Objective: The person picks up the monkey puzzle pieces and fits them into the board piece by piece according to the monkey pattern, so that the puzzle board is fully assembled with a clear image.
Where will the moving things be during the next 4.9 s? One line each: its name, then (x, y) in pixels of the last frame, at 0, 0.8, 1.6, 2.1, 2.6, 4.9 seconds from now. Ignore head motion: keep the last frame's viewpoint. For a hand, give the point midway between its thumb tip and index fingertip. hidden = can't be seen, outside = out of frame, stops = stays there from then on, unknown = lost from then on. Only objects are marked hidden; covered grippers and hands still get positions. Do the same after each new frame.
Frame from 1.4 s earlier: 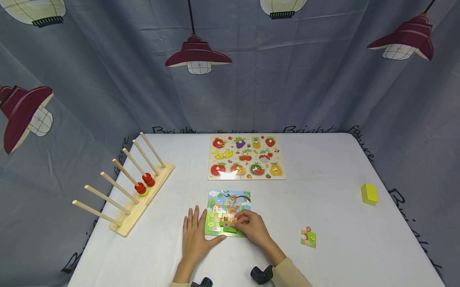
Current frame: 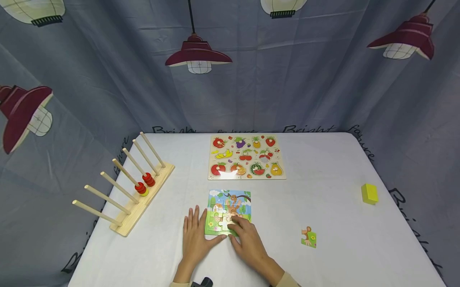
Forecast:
right hand: (232, 232) (227, 240) (230, 240) (260, 232) (309, 225) (312, 235)

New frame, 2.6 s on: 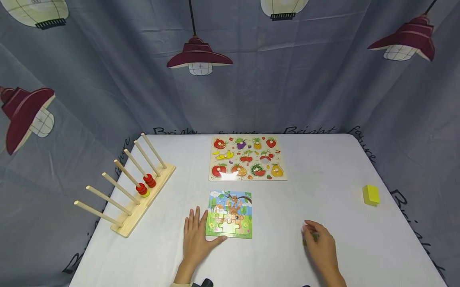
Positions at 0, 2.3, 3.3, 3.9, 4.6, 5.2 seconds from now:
green and orange jigsaw piece with yellow flower: (312, 237) (309, 235) (302, 240) (277, 231) (246, 224) (243, 226)
right hand: (310, 226) (313, 236) (308, 236) (287, 228) (255, 220) (250, 222)

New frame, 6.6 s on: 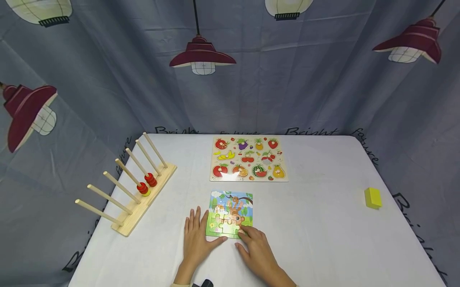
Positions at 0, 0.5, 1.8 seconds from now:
right hand: (241, 240) (241, 243) (273, 212)

